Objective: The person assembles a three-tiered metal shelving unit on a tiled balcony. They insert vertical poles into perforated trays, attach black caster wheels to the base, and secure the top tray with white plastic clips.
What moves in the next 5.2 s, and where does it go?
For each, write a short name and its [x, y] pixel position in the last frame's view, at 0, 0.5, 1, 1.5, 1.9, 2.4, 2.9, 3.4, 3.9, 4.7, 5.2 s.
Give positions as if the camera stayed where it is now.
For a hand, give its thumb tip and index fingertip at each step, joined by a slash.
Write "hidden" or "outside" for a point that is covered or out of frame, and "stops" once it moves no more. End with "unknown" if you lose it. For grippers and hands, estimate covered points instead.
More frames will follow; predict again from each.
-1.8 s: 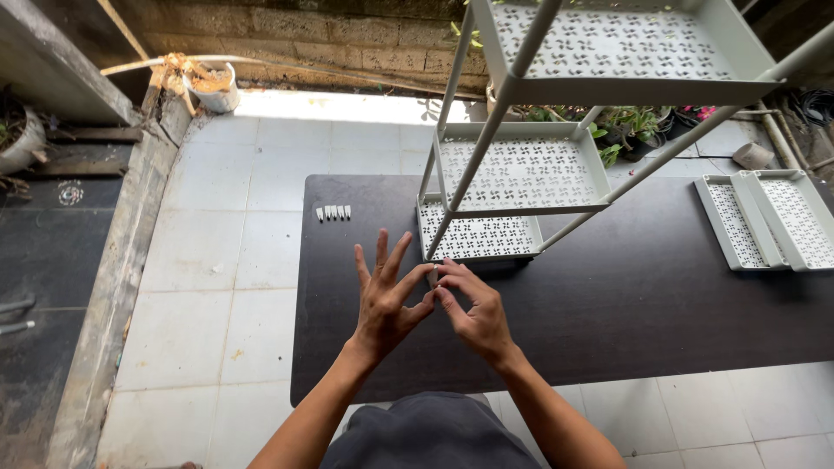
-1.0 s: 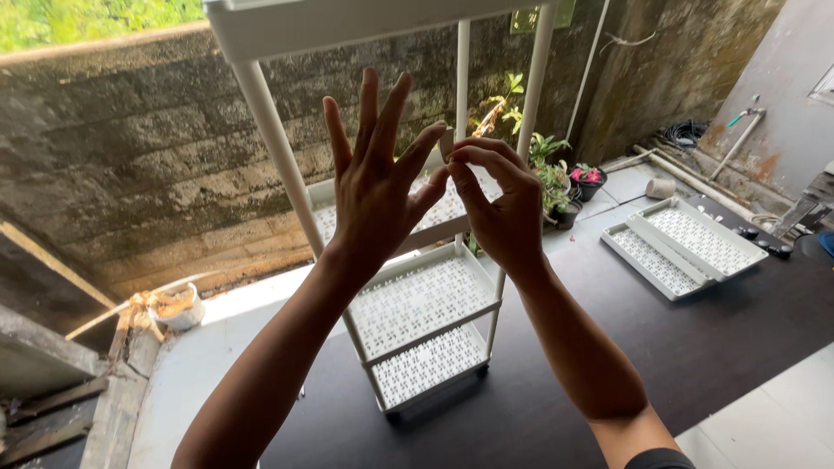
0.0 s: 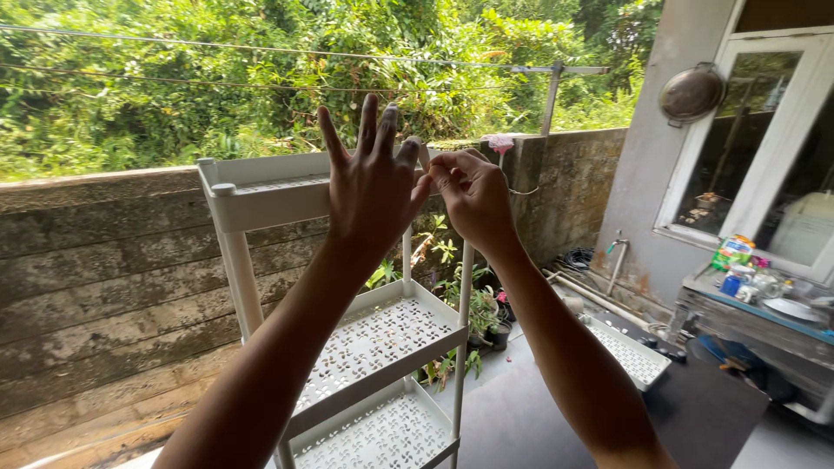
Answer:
small white plastic clip: [425, 158] [438, 159] [450, 164] [445, 162] [444, 162] [416, 168] stops
left hand: [430, 180]/[407, 157] [422, 193]/[425, 141] [435, 166]/[429, 167] [426, 173]/[418, 169] [417, 178]/[441, 161] [389, 184]/[421, 152] [287, 350]/[266, 294] outside outside outside outside
right hand: [434, 168]/[429, 167] [440, 169]/[438, 169] [448, 176]/[446, 174] [446, 176]/[444, 171] [446, 178]/[443, 176] [435, 178]/[434, 177] [329, 309]/[331, 300] outside outside outside outside

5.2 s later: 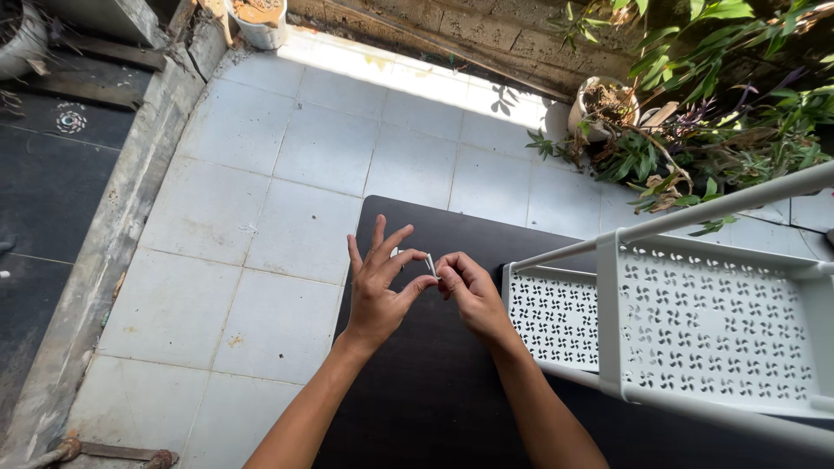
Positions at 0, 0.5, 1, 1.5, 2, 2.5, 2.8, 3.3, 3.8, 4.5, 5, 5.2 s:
small white plastic clip: [430, 266] [518, 310] [735, 398] hidden hidden hidden hidden hidden hidden hidden hidden hidden
left hand: [434, 283]/[425, 265] [505, 313]/[494, 289] [674, 356]/[653, 327] outside unknown
right hand: [443, 269]/[436, 277] [531, 293]/[514, 302] [695, 349]/[649, 332] outside unknown

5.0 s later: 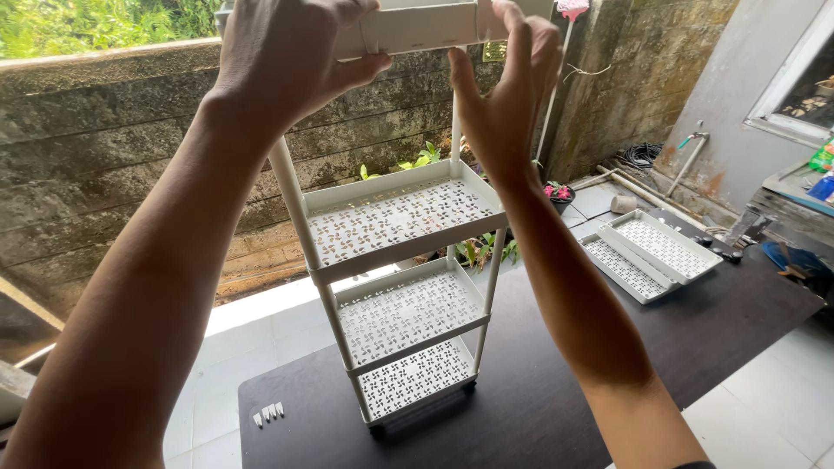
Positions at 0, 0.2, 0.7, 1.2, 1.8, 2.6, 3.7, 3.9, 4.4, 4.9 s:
small white plastic clip: [279, 409] [279, 409] [279, 409] [279, 409] [279, 409] [279, 409] [275, 422] [279, 434] [299, 436] [363, 407]
left hand: [378, 64]/[357, 14] [365, 68]/[347, 22] [327, 90]/[297, 43] unknown
right hand: [452, 47]/[501, 4] [445, 49]/outside [419, 57]/outside [395, 66]/outside [304, 206]/[300, 158] [281, 431]/[285, 410] [285, 424]/[288, 428] [288, 436]/[289, 442] [311, 442]/[312, 449] [379, 411]/[379, 420]

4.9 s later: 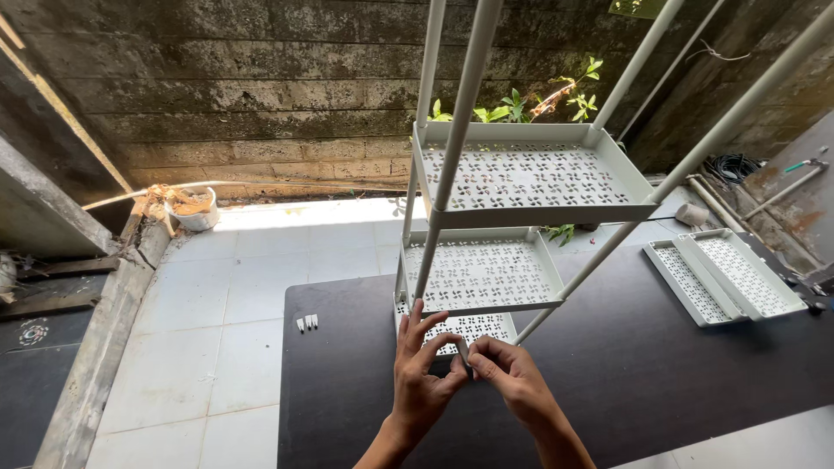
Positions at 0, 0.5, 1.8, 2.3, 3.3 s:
small white plastic clip: [463, 350] [535, 327] [645, 232] [645, 240] [643, 245]
left hand: [458, 358]/[458, 343] [523, 331]/[528, 314] [632, 239]/[646, 229] [635, 234]/[646, 247] [589, 249]/[659, 239]
right hand: [475, 359]/[471, 368] [545, 333]/[534, 331] [650, 240]/[650, 235] [644, 247]/[641, 248] [623, 257]/[635, 249]

